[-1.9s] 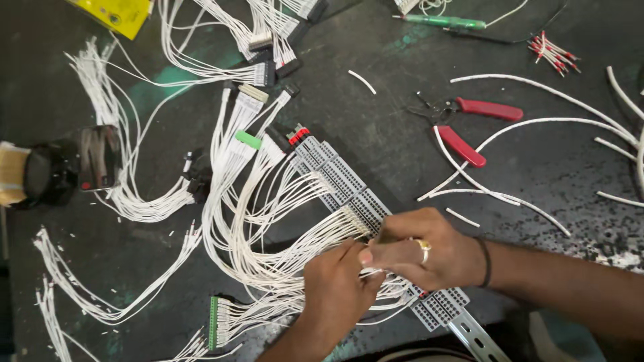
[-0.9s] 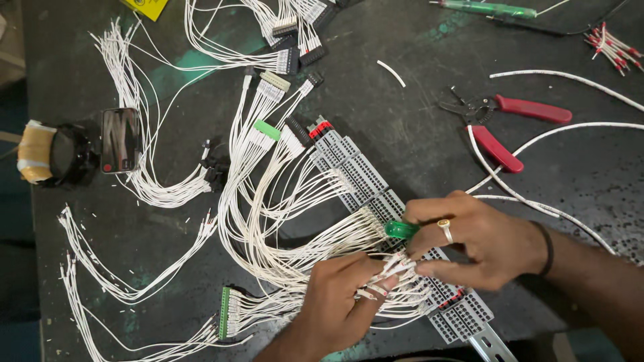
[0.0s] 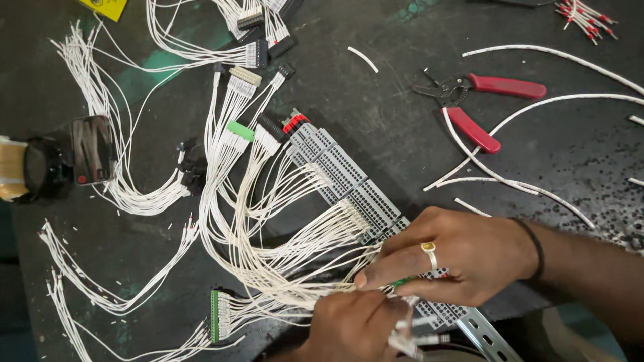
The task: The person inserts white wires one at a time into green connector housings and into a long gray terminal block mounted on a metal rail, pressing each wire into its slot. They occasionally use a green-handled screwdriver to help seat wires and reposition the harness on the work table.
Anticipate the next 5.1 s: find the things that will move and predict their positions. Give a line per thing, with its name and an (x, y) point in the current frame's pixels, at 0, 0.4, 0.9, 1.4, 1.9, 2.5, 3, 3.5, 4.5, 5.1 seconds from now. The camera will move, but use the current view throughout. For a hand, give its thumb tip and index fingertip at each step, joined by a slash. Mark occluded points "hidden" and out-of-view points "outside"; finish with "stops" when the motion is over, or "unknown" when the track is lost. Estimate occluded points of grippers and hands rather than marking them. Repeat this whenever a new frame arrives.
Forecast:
green-handled screwdriver: (402, 282) (414, 295) (427, 310) (530, 256) (382, 230) (389, 214) (384, 215) (389, 200) hidden (433, 162)
bunch of white harness wires: (401, 337) (405, 326) (405, 322) (408, 305) (376, 270) (351, 261) (358, 267) (364, 254) (362, 257) (364, 260)
left hand: (403, 326)/(400, 310) (410, 313)/(404, 297) (402, 315)/(399, 294) (387, 310)/(400, 295) (378, 274)/(377, 270) (364, 263)/(352, 256) (368, 264)/(359, 256) (369, 260)/(359, 254) (369, 258)/(361, 239) (364, 261)/(368, 244)
right hand: (403, 298)/(365, 282) (407, 306)/(372, 292) (422, 322)/(417, 311) (437, 265)/(440, 235) (407, 277)/(396, 258) (399, 255)/(398, 245) (396, 259)/(389, 246) (392, 217)/(377, 174) (380, 250)/(359, 242) (418, 177)/(413, 164)

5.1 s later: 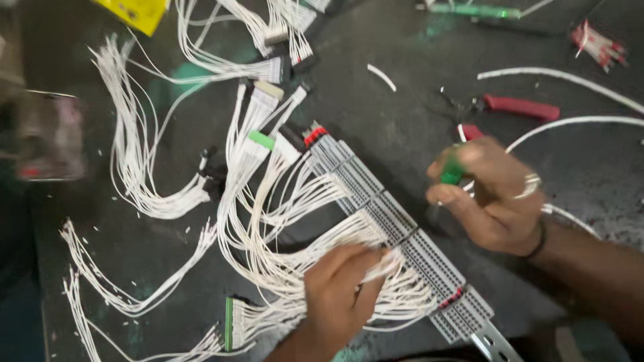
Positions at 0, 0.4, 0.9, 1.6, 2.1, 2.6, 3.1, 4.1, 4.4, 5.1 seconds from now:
green-handled screwdriver: (450, 176) (392, 228) (395, 219) (394, 231) (410, 265) (439, 266) (457, 182) (410, 225) (413, 265) (410, 286)
bunch of white harness wires: (379, 269) (386, 269) (371, 264) (378, 297) (401, 318) (410, 306) (376, 286) (394, 325) (408, 327) (421, 329)
left hand: (379, 271)/(384, 253) (387, 281)/(389, 266) (386, 268)/(379, 255) (394, 290)/(390, 279) (400, 317)/(398, 300) (405, 306)/(406, 291) (370, 289)/(387, 270) (406, 309)/(403, 301) (405, 320)/(405, 303) (408, 315)/(408, 296)
right hand: (435, 190)/(430, 178) (418, 274)/(412, 260) (410, 259)/(407, 247) (420, 264)/(407, 255) (410, 281)/(386, 253) (425, 309)/(415, 298) (442, 199)/(436, 193) (422, 264)/(406, 250) (415, 282)/(390, 251) (415, 292)/(396, 275)

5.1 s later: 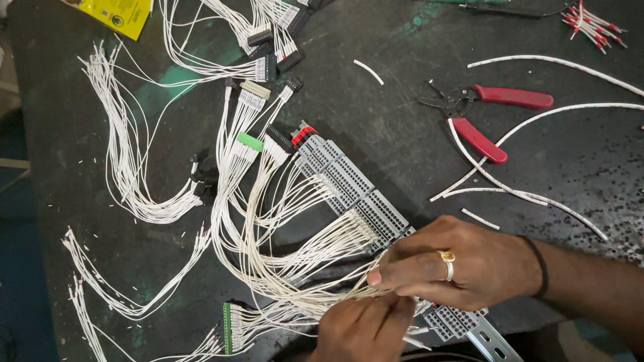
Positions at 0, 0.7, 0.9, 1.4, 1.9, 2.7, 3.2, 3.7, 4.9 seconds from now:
green-handled screwdriver: (400, 287) (399, 307) (430, 271) (394, 193) (394, 231) (401, 238) (396, 317) (456, 189) (389, 253)
bunch of white harness wires: (413, 330) (425, 306) (412, 311) (360, 281) (367, 279) (380, 296) (383, 303) (372, 284) (378, 302)
left hand: (402, 314)/(402, 296) (400, 313)/(402, 296) (402, 316)/(407, 292) (360, 282)/(365, 274) (379, 280)/(373, 269) (380, 294)/(384, 279) (385, 292)/(387, 276) (363, 285)/(378, 263) (391, 311)/(386, 311)
right hand: (405, 293)/(384, 279) (409, 335)/(379, 307) (430, 304)/(421, 297) (405, 206)/(392, 206) (410, 270)/(403, 259) (408, 255)/(389, 215) (396, 313)/(375, 317) (442, 211)/(443, 193) (418, 291)/(404, 282)

